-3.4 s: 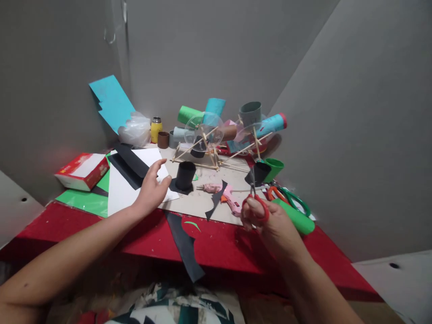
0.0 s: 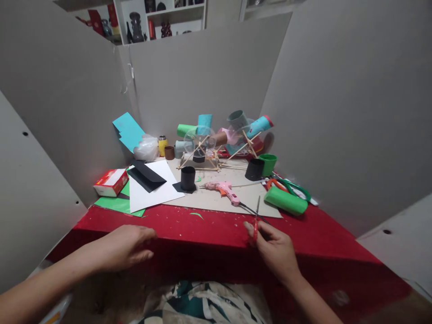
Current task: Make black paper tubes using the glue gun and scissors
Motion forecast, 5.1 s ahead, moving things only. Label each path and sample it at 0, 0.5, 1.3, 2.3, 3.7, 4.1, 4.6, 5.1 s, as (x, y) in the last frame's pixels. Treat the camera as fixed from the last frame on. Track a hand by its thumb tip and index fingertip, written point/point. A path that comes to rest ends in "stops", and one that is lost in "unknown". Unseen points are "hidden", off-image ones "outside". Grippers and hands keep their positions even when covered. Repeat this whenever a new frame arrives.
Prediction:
small red-handled scissors: (257, 221) (256, 222) (256, 222) hidden (209, 165) stops
left hand: (154, 250)/(158, 245) (177, 203)/(179, 188) (192, 188)/(186, 169) (193, 187)/(187, 174) (195, 180)/(194, 180) (192, 176)/(192, 179) (191, 173)/(190, 177) (194, 167)/(196, 156)

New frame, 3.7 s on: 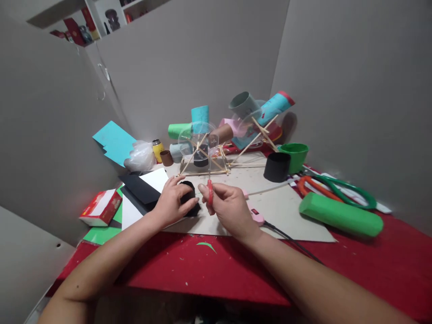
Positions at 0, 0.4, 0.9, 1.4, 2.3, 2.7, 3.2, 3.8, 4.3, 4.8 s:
small red-handled scissors: (210, 184) (214, 182) (213, 182) (214, 180) (220, 178) (220, 178) (219, 180) (211, 184) (187, 199) (194, 200)
black paper tube with flat base: (188, 197) (188, 197) (185, 196) (190, 196) (191, 205) (190, 208) (188, 208) (185, 198) (181, 201) (178, 205)
left hand: (196, 199)/(195, 199) (191, 195)/(191, 199) (189, 191)/(189, 196) (190, 186)/(191, 169) (208, 193)/(208, 183) (208, 201)/(210, 186) (204, 196)/(208, 181) (178, 183)/(181, 184) (174, 185)/(181, 190) (170, 186)/(177, 192)
right hand: (199, 187)/(209, 206) (202, 180)/(211, 200) (201, 180)/(211, 200) (201, 180)/(212, 198) (208, 176)/(217, 194) (207, 177)/(215, 195) (206, 178)/(214, 195) (197, 186)/(203, 199) (185, 209)/(185, 198) (188, 210)/(193, 203)

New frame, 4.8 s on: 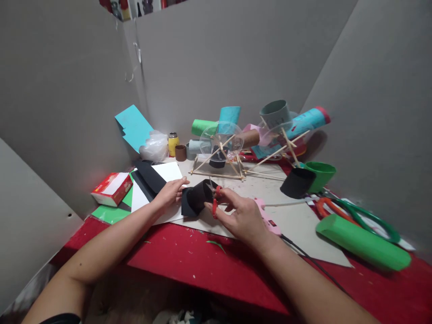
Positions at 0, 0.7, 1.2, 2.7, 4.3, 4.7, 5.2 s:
small red-handled scissors: (215, 196) (229, 204) (216, 204) (209, 206) stops
black paper tube with flat base: (198, 197) (196, 190) (183, 179) (192, 180) (185, 181) stops
left hand: (189, 177)/(192, 186) (189, 185)/(194, 186) (184, 180)/(184, 181) (186, 184)/(192, 179) (184, 182)/(186, 178) (184, 182)/(185, 181) (185, 182)/(189, 182)
right hand: (208, 204)/(213, 198) (213, 212)/(216, 195) (203, 207)/(213, 219) (198, 212)/(207, 225) (199, 212)/(212, 228) stops

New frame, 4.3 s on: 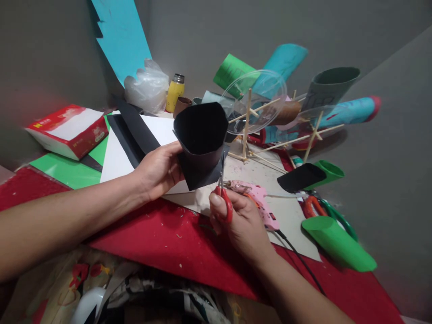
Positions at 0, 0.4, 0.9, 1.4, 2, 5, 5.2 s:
small red-handled scissors: (222, 191) (222, 191) (226, 192) (226, 191) (225, 192) (230, 195) (232, 194)
black paper tube with flat base: (202, 144) (202, 142) (207, 139) (204, 141) (202, 147) (193, 155) (198, 153)
left hand: (191, 145)/(195, 140) (191, 146)/(194, 145) (195, 146)/(200, 148) (197, 146)/(199, 143) (195, 146)/(192, 146) (202, 148)/(202, 141) (209, 152)/(204, 143)
right hand: (209, 195)/(217, 217) (208, 194)/(218, 218) (211, 196)/(219, 217) (212, 195)/(223, 221) (210, 195)/(224, 220) (218, 204)/(230, 225) (217, 206)/(233, 226)

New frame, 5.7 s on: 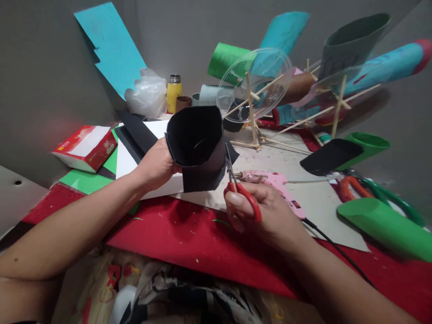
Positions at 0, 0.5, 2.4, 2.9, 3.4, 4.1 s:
small red-handled scissors: (236, 186) (234, 185) (235, 185) (234, 187) (234, 189) (243, 179)
black paper tube with flat base: (199, 147) (199, 146) (191, 155) hidden hidden (202, 148)
left hand: (201, 152)/(190, 150) (202, 148)/(200, 143) (192, 139)/(198, 140) unknown
right hand: (221, 193)/(239, 221) (220, 193)/(237, 218) (219, 198)/(240, 219) (218, 201)/(244, 220) (221, 197)/(244, 221) (225, 185)/(245, 206)

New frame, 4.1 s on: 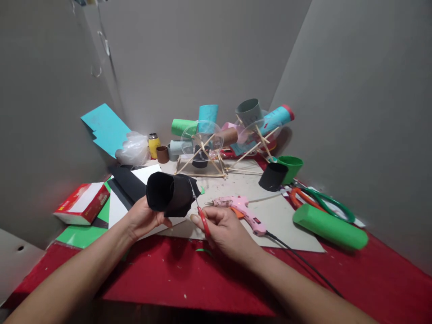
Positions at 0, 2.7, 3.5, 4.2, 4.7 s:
left hand: (169, 198)/(171, 199) (167, 200)/(168, 198) (170, 196)/(167, 195) (169, 202)/(165, 198) (172, 197)/(169, 185)

